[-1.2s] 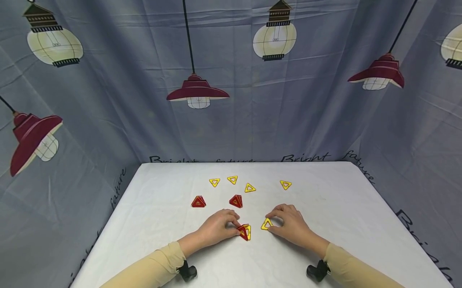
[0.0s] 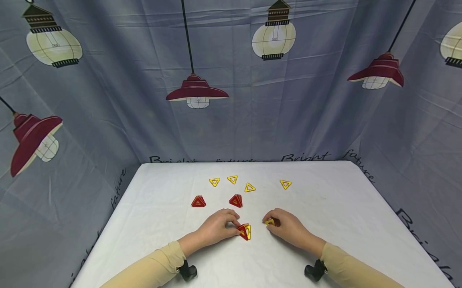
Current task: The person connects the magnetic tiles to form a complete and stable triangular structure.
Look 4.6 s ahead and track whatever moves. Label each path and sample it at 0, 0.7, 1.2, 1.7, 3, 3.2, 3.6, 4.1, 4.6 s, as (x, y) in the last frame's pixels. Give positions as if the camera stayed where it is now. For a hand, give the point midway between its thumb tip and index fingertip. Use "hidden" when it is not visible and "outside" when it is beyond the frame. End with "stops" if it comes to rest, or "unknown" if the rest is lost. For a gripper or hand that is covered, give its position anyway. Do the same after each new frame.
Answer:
yellow and red triangular magnetic tile: (270, 222) (271, 224) (271, 221) (270, 221) (249, 228) stops
right hand: (270, 226) (270, 227) (271, 225) (272, 225) (253, 228) stops

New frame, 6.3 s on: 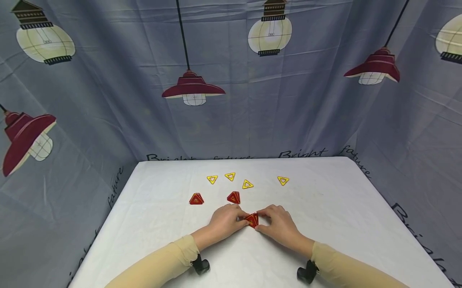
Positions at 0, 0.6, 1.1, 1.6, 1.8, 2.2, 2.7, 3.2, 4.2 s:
red and yellow magnetic tile pyramid: (252, 220) (268, 205) (270, 196) stops
yellow and red triangular magnetic tile: (255, 219) (270, 205) (273, 195) stops
left hand: (253, 221) (267, 207) (270, 198) (269, 198) (272, 201) (263, 199) (239, 193) (220, 185) (220, 189)
right hand: (261, 222) (277, 207) (280, 199) (283, 199) (284, 200) (288, 199) (290, 199) (290, 200) (289, 188)

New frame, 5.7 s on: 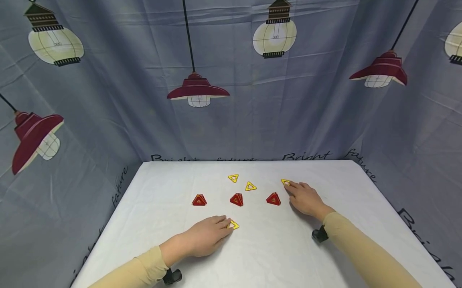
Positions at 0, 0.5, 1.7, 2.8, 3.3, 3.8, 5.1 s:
yellow triangular magnetic tile: (233, 225) (247, 242) (246, 237) stops
yellow triangular magnetic tile: (286, 182) (288, 185) (288, 219) (268, 235) (267, 234) (267, 234) (260, 234)
left hand: (234, 235) (247, 249) (251, 238) stops
right hand: (293, 191) (295, 194) (289, 234) (271, 239) (271, 237) (268, 237) (261, 236)

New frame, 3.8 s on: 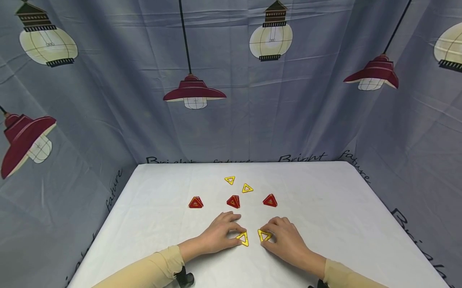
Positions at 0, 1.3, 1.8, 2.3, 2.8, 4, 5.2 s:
yellow triangular magnetic tile: (264, 236) (257, 236) (255, 237) stops
left hand: (248, 239) (248, 238) (247, 238) (247, 238) (248, 237) (250, 236) (235, 182)
right hand: (265, 239) (259, 238) (256, 239) stops

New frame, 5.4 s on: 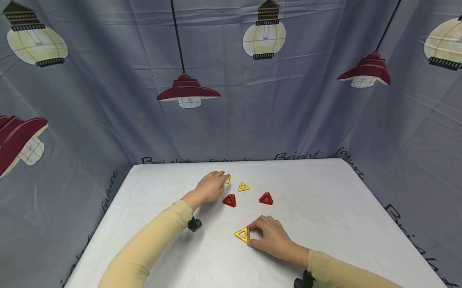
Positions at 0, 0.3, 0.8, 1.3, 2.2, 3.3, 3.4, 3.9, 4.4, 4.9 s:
yellow triangular magnetic tile: (227, 179) (227, 179) (227, 178) (227, 178) (218, 188) (213, 208) (213, 210) (217, 217) (225, 222) (224, 223)
left hand: (231, 180) (229, 183) (229, 185) (229, 187) (222, 197) (216, 219) (215, 221) (219, 229) (226, 235) (227, 224)

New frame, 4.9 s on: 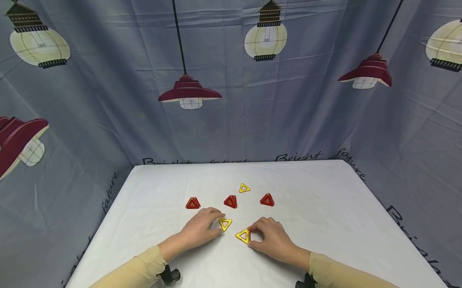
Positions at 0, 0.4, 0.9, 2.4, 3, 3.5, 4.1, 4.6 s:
left hand: (228, 225) (227, 225) (229, 226) (228, 221) (232, 224) (233, 222) (233, 224) (239, 228)

